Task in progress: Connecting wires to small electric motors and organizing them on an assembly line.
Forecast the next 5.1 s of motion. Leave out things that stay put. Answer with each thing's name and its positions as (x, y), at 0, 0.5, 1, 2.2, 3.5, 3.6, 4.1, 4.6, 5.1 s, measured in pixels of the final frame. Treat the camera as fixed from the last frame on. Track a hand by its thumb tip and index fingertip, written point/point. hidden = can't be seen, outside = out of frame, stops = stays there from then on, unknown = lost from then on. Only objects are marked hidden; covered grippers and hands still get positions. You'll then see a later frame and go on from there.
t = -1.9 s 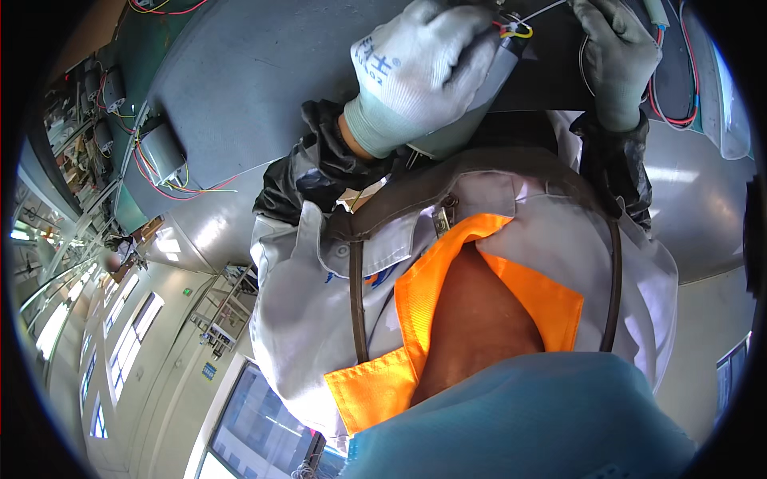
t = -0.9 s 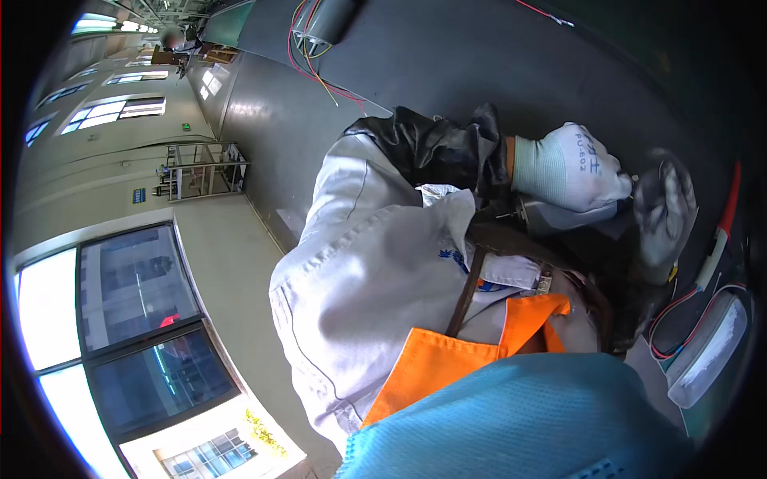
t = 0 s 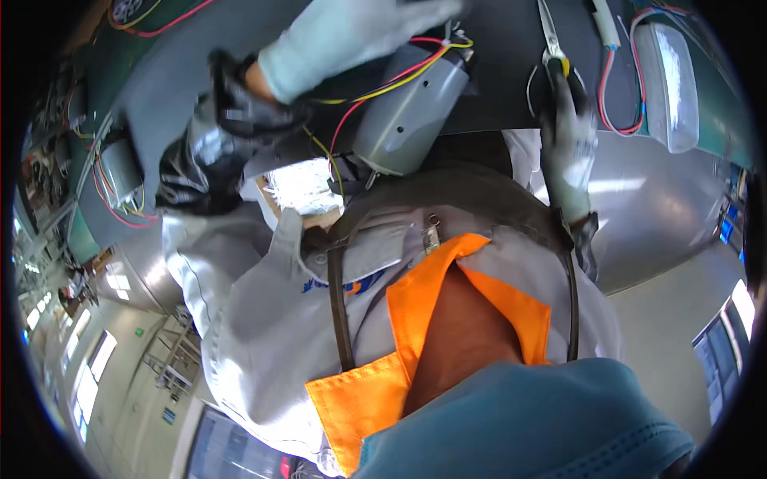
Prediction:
scissors with yellow grip: (555, 60) (536, 63) (559, 35) (562, 11) stops
red and white test probe: (604, 19) (604, 19) (604, 19) (604, 19) (604, 19) (604, 19) outside outside outside
blue test cable with clip: hidden hidden hidden hidden (598, 151) (607, 150) (579, 3) (603, 20) (592, 2)
white zip tie: (448, 31) (441, 27) (268, 148) hidden hidden hidden hidden hidden hidden
left hand: (451, 11)/outside outside (295, 107)/(306, 86) (334, 124)/(354, 115) outside outside outside outside outside
right hand: (552, 110)/(562, 70) (534, 105)/(523, 55) (536, 57)/(541, 24) outside outside outside (583, 2)/outside outside outside

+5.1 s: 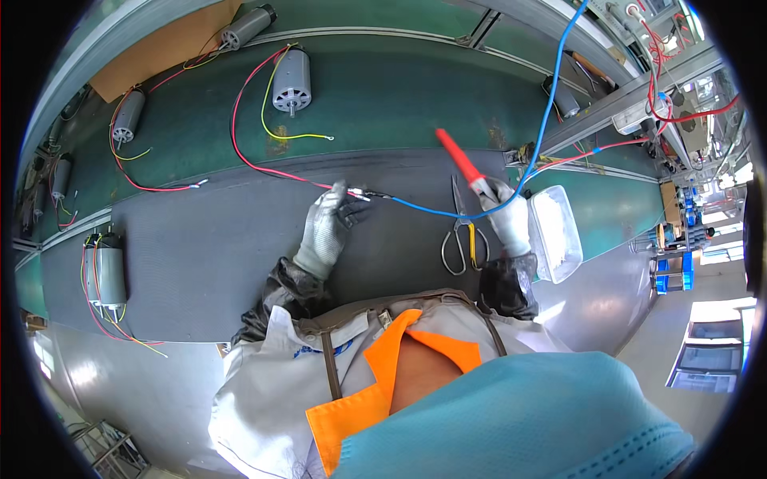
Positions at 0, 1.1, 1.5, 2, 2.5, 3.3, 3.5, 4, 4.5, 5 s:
red and white test probe: (472, 176) (446, 156) stops
blue test cable with clip: (479, 216) (549, 100) stops
left hand: (337, 183)/(356, 186) (359, 171)/(358, 163) (384, 191)/(385, 184) (395, 202)/(397, 189) (396, 204)/(399, 192) (399, 201)/(398, 195) (400, 199)/(399, 193) (404, 195)/(403, 189) (408, 195)/(408, 187) (401, 193)/(403, 178)
right hand: (482, 197)/(486, 180) (364, 209)/(361, 198) (373, 217)/(373, 210) (384, 212)/(391, 217) (386, 218)/(393, 222) (375, 238)/(376, 227) (376, 234)/(377, 225) (383, 228)/(378, 218) (388, 222)/(384, 217) (412, 193)/(407, 182)

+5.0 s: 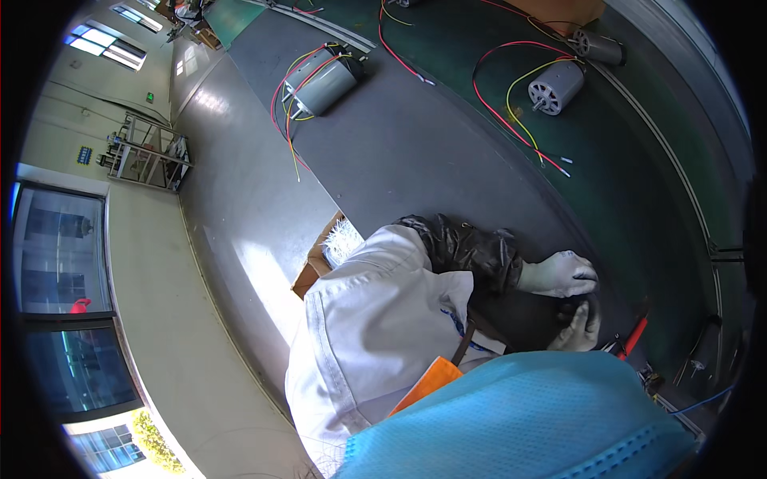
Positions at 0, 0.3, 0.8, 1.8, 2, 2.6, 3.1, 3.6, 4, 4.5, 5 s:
gray motor with wires: (599, 48) hidden hidden (591, 43) (603, 46) (629, 82) (632, 111) (634, 145) (633, 176) (639, 229) (649, 224)
left hand: (577, 297)/(591, 289) (590, 288)/(593, 280) (593, 299)/(597, 291) (588, 283)/(595, 280) (588, 293)/(595, 292) (584, 299)/(597, 302) (577, 319)/(588, 313) (575, 325)/(588, 319) (588, 310)/(598, 309) (609, 226)/(615, 201) (640, 206)/(652, 171)
right hand: (581, 305)/(588, 294) (626, 285)/(633, 271) (613, 144)/(609, 138) (576, 42)/(570, 34) (586, 44)/(583, 36) (623, 85)/(621, 81) (616, 96)/(617, 103) (640, 123)/(643, 128) (645, 199)/(646, 202) (631, 243)/(632, 253) (610, 214)/(615, 221)

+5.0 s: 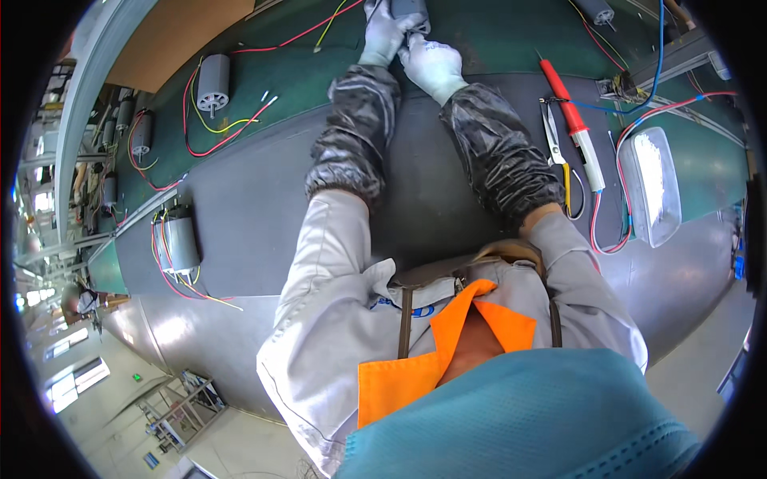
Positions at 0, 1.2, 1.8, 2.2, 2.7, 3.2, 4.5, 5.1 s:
gray motor with wires: (410, 14) (390, 31) stops
gray motor with wires: (596, 10) (596, 10) outside outside (534, 56) (432, 232) (449, 243) (464, 242)
left hand: (413, 16)/outside (377, 54)/(362, 42) (501, 83)/(505, 63) (501, 72)/(501, 53) (442, 47)/(432, 27) (434, 175)/(429, 137) (434, 185)/(423, 182) (452, 185)/(435, 181)
right hand: (403, 51)/(417, 49) (481, 11)/(474, 10) (596, 3)/outside (568, 3)/outside (488, 26)/(497, 14) (479, 193)/(456, 167) (645, 133)/(641, 134) (643, 131)/(641, 127)

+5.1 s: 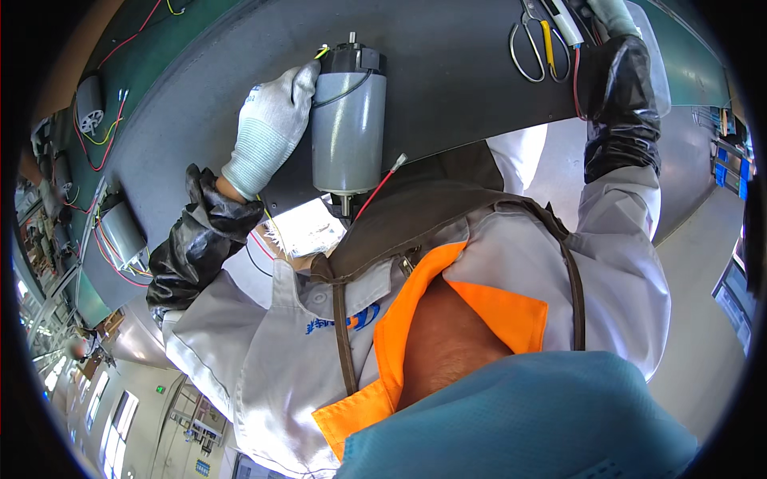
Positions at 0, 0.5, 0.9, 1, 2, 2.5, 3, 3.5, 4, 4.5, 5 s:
gray motor with wires: (349, 125) (360, 123) (380, 136) (382, 133) (383, 130) (397, 134) (415, 128) (412, 126) (426, 127) (400, 137) (400, 143)
scissors with yellow grip: (535, 26) (535, 26) (535, 26) (535, 26) (535, 26) (535, 26) (535, 26) (535, 26) (533, 60) (529, 98) (480, 87)
white zip tie: hidden hidden (478, 91) (440, 87) (391, 66) (423, 70) (444, 51) (441, 50) (438, 48) (426, 64) (427, 61)
left hand: (312, 68)/(306, 73) (322, 67)/(309, 76) (345, 70)/(339, 102) (340, 75)/(337, 105) (371, 78)/(372, 68) (400, 70)/(402, 51) (412, 77)/(412, 60) (387, 96)/(398, 75) (402, 99)/(391, 71) (395, 41)/(417, 26) (368, 28)/(389, 10)
right hand: outside outside (572, 55)/(551, 33) (516, 62)/(488, 47) (397, 46)/(387, 22) (424, 55)/(416, 44) (473, 25)/(467, 27) (435, 46)/(423, 57) (508, 39)/(510, 19) (540, 122)/(540, 87) (483, 110)/(476, 64)

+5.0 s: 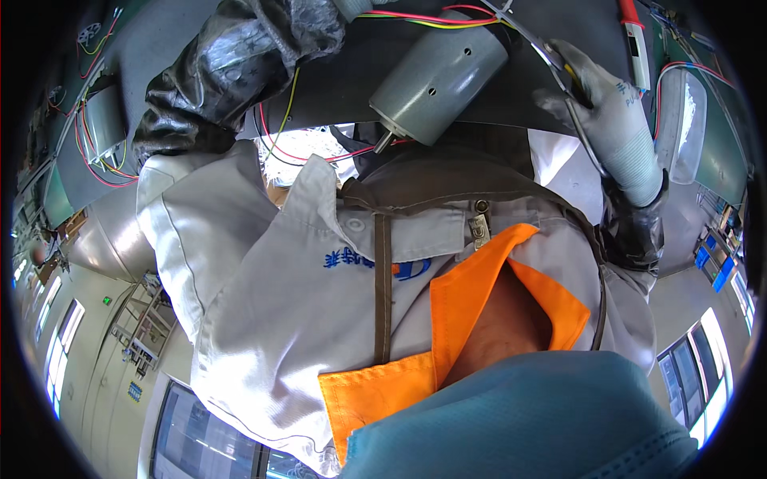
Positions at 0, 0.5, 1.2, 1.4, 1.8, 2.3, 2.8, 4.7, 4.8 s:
gray motor with wires: (439, 81) (461, 69) hidden hidden hidden hidden hidden hidden hidden
scissors with yellow grip: (558, 65) (625, 54) stops
red and white test probe: (634, 31) (634, 31) (634, 31) (634, 31) (634, 31) (634, 31) (638, 23) (657, 42) (657, 42)
blue test cable with clip: hidden hidden hidden outside (682, 145) (666, 164) (664, 63) (628, 143) (670, 211)
left hand: outside (413, 101)/(428, 23) outside (446, 55)/(457, 65) outside outside outside outside outside
right hand: (542, 93)/(553, 42) (529, 88)/(525, 79) (682, 42)/(682, 33) (608, 18)/(598, 8) (558, 37)/(549, 3) (571, 22)/outside (625, 31)/(644, 14) (528, 103)/(520, 83) (533, 142)/(514, 126)

